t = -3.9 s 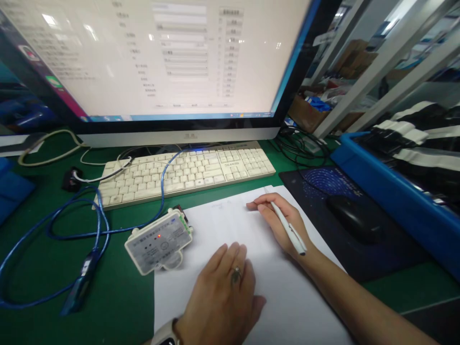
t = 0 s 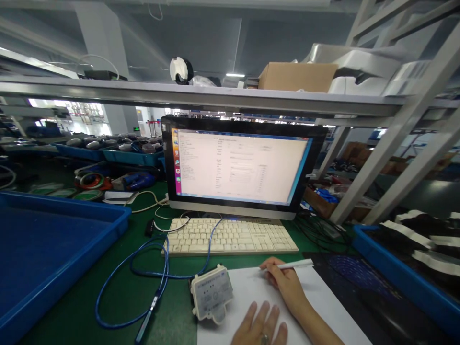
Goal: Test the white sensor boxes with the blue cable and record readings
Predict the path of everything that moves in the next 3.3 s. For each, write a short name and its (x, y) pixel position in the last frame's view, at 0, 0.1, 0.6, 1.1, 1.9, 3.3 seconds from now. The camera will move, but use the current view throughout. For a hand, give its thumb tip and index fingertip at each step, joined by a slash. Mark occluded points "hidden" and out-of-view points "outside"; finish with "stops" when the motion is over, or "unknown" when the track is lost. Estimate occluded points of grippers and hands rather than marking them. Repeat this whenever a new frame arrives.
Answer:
white pen: (289, 265) (289, 265) (289, 266) (291, 267) (293, 275) (296, 272)
right hand: (266, 261)/(262, 269) (266, 262)/(262, 269) (265, 263)/(262, 270) (267, 264)/(263, 270) (271, 273)/(279, 283) (273, 269)/(283, 279)

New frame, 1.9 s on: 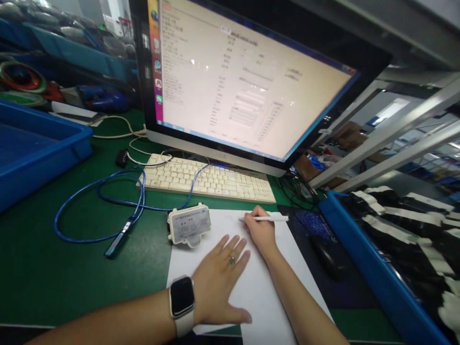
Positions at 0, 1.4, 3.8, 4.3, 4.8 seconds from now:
white pen: (266, 218) (270, 217) (288, 235) stops

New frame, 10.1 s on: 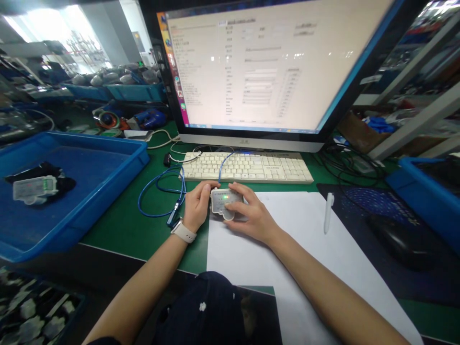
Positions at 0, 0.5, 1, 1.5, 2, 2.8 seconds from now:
blue cable with probe: (175, 213) (175, 213) (173, 212) (189, 189) (201, 180) (215, 191)
left hand: (208, 185)/(218, 187) (208, 185)/(218, 186) (177, 202)/(172, 198) (196, 201)/(192, 191) (206, 187)/(201, 178) (216, 199)/(217, 188)
right hand: (228, 219)/(228, 211) (228, 219)/(227, 209) (228, 219)/(227, 198) (228, 220)/(227, 195) stops

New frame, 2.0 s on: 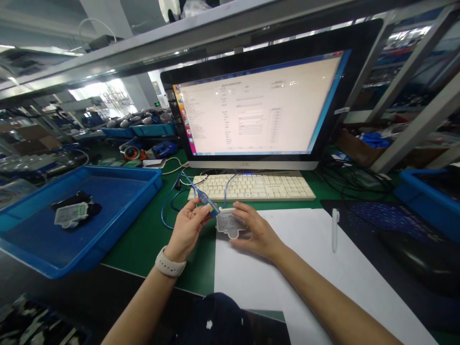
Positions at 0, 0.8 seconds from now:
blue cable with probe: (207, 201) (220, 211)
left hand: (211, 207)/(206, 199) (221, 218)/(221, 208)

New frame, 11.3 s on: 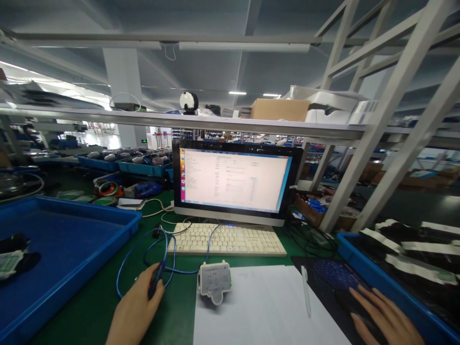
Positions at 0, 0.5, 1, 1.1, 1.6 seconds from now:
white pen: (306, 291) (301, 285) (286, 257) (277, 259) (273, 277)
left hand: (159, 279)/(157, 267) (254, 309)/(250, 302) (269, 344)/(262, 309) (269, 344)/(262, 309) outside/(251, 296)
right hand: (353, 319)/(346, 293) (292, 287)/(307, 299) (278, 258)/(282, 264) (268, 259)/(270, 263) (253, 274)/(260, 279)

